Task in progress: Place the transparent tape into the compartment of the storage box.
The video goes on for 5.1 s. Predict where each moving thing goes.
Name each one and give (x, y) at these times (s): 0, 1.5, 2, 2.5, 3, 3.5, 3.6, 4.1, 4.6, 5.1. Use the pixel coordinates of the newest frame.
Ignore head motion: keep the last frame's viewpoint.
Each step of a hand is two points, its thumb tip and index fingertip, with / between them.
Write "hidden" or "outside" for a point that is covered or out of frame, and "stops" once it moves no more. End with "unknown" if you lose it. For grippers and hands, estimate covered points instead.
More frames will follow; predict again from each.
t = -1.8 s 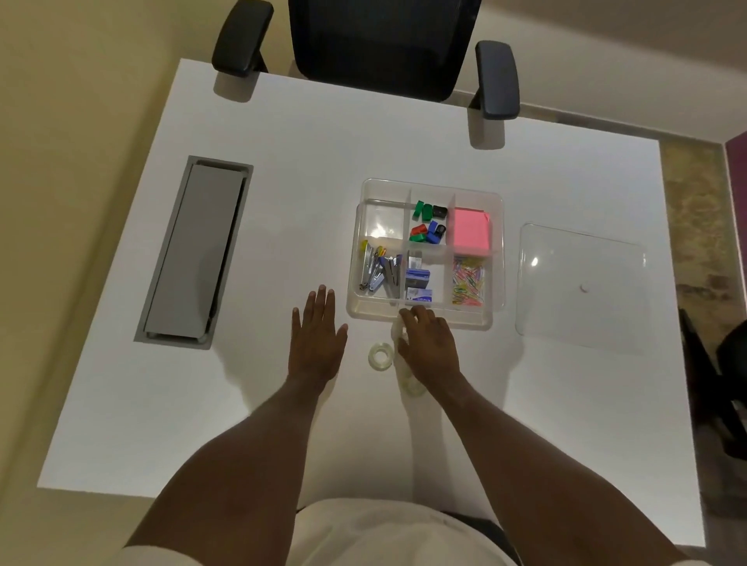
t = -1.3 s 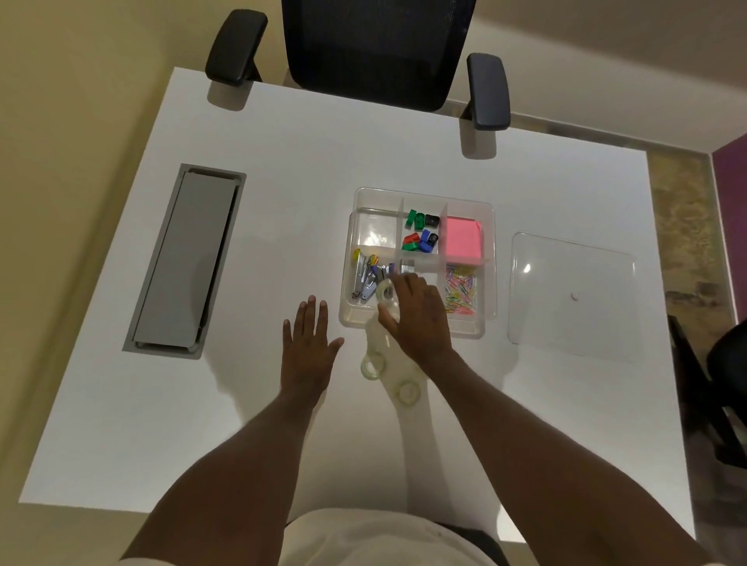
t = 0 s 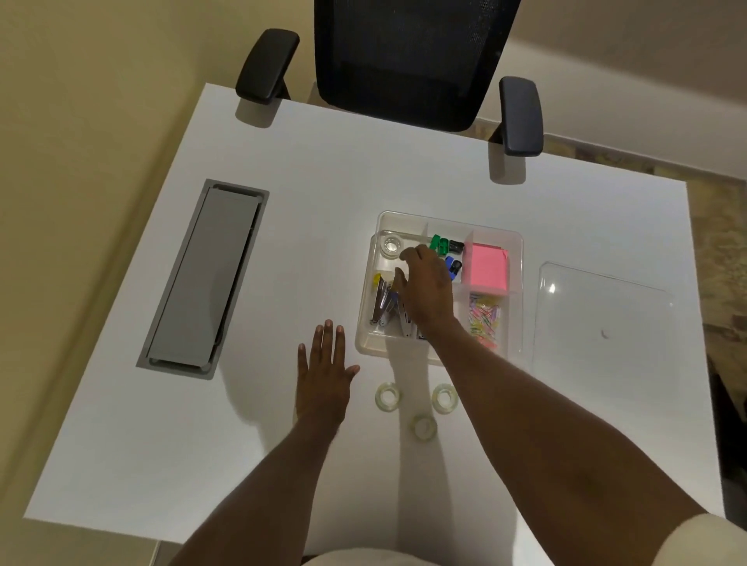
transparent tape roll: (388, 397) (377, 349) (403, 240) (395, 248) (404, 251) stops
transparent tape roll: (445, 398) (445, 398) (445, 398) (445, 398) (445, 398) (445, 398) (445, 398) (440, 400) (423, 309) (383, 270)
right hand: (403, 273)/(405, 261) (367, 364)/(381, 329) (405, 256)/(410, 235) (417, 252)/(408, 238) (417, 305)/(417, 295) (433, 399)/(437, 379) (436, 409)/(445, 379) (444, 413)/(448, 388) (418, 325)/(431, 294) (379, 256)/(398, 239)

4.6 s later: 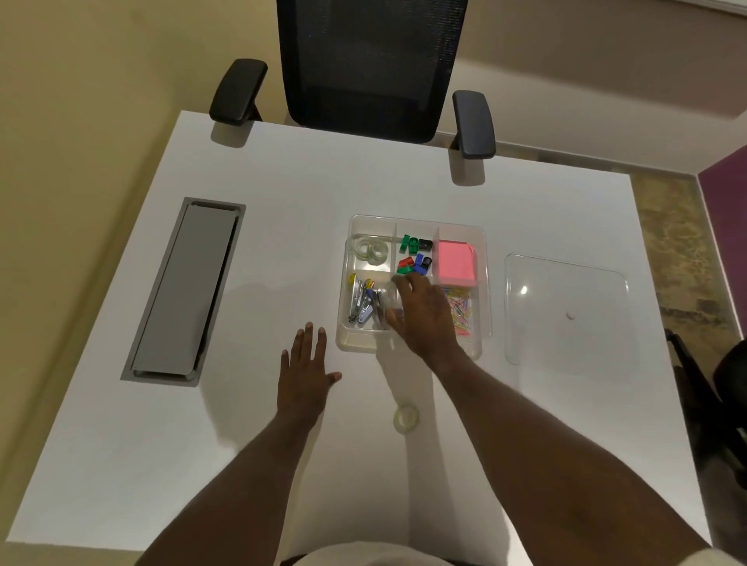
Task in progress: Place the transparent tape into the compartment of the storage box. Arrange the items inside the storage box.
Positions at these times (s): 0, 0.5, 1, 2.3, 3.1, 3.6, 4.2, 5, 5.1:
transparent tape roll: (392, 299) (354, 270) (358, 264) stops
transparent tape roll: (406, 418) (406, 418) (406, 418) (402, 416) (381, 293) (375, 256) (377, 259) hidden hidden
left hand: (340, 371)/(319, 328) (331, 367)/(309, 325) (336, 367)/(315, 325) (333, 374)/(314, 340) (328, 370)/(313, 340) (328, 364)/(314, 337) (319, 328)/(309, 304) (357, 258)/(354, 241) (360, 257)/(354, 244)
right hand: (388, 313)/(397, 284) (349, 255)/(365, 238) (357, 256)/(370, 239) (399, 433)/(406, 401) (378, 306)/(385, 276) (383, 257)/(379, 239) (389, 261)/(387, 242) (387, 254)/(382, 249) (384, 253)/(382, 248)

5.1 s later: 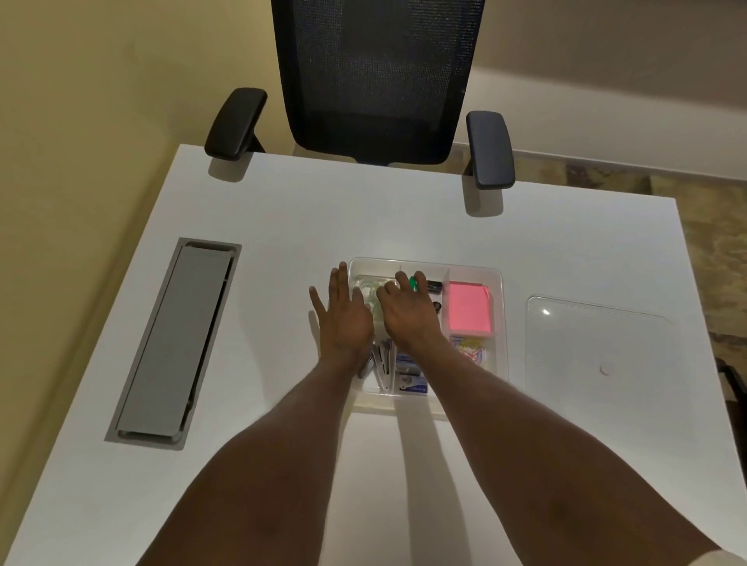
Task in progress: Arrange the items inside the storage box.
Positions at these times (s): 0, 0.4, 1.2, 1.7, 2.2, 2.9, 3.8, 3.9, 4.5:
transparent tape roll: (368, 291) (377, 292) (386, 288) stops
left hand: (364, 307)/(358, 291) (366, 303)/(364, 286) (377, 301)/(370, 283) (367, 310)/(358, 312) (369, 307)/(363, 317) (377, 309)/(370, 314) (360, 317)/(355, 310) (363, 325)/(356, 315) (401, 414)/(382, 382)
right hand: (390, 305)/(389, 296) (386, 304)/(388, 290) (383, 312)/(386, 292) (381, 333)/(388, 316) (373, 337)/(382, 311) (384, 335)/(386, 313) (385, 344)/(391, 316) (385, 353)/(392, 322) (453, 425)/(458, 391)

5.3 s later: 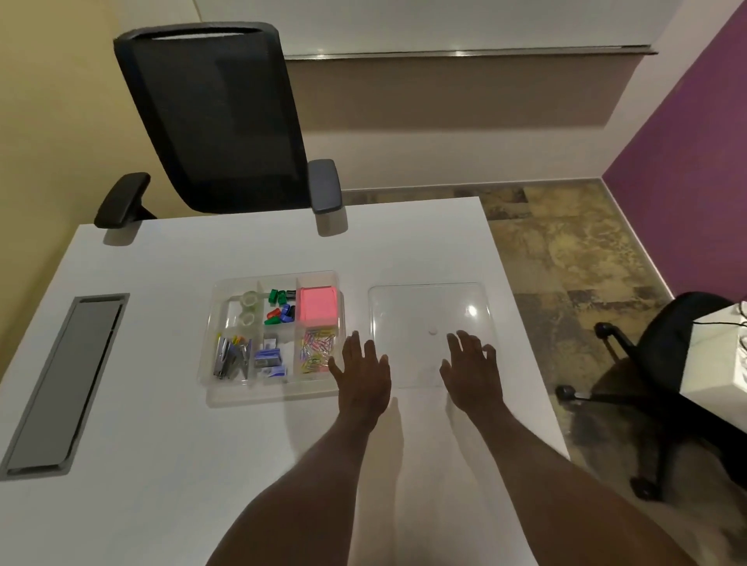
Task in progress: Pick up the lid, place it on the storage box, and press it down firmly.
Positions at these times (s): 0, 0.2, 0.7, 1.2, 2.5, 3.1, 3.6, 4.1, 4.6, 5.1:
clear plastic lid: (432, 333) (432, 333) (433, 331) (434, 325) (272, 268) (253, 287) (261, 311) (270, 319) stops
left hand: (382, 358)/(371, 341) (390, 343)/(378, 326) (386, 333)/(364, 318) (378, 321)/(372, 319) (170, 278)/(173, 273) (161, 296)/(157, 293) (188, 318)/(185, 315) (202, 329)/(200, 319) (207, 329)/(208, 329) (206, 330)/(210, 333)
right hand: (450, 368)/(456, 344) (468, 350)/(475, 329) (478, 328)/(497, 314) (495, 315)/(501, 308) (374, 262)/(362, 258) (327, 268)/(347, 270) (328, 300)/(335, 301) (332, 309)/(335, 310) (334, 313)/(339, 315) (337, 318)/(344, 320)

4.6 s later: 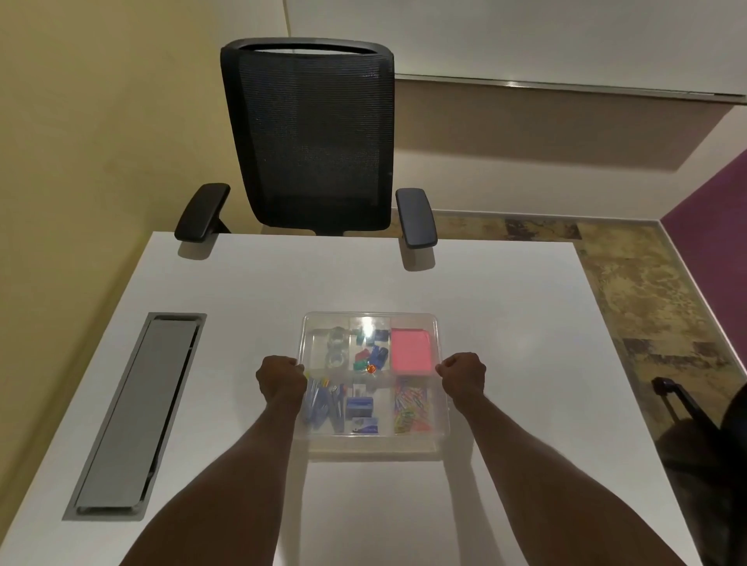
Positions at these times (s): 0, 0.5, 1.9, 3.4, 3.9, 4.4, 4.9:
left hand: (300, 371)/(301, 370) (301, 373)/(305, 377) (401, 340)/(396, 309) (333, 389)/(316, 362) (380, 395)/(372, 361) (390, 405)/(375, 371) (387, 404)/(375, 369)
right hand: (439, 368)/(443, 369) (441, 374)/(446, 375) (410, 348)/(426, 318) (410, 357)/(424, 323) (407, 360)/(421, 330) (405, 419)/(418, 392) (405, 417)/(419, 389)

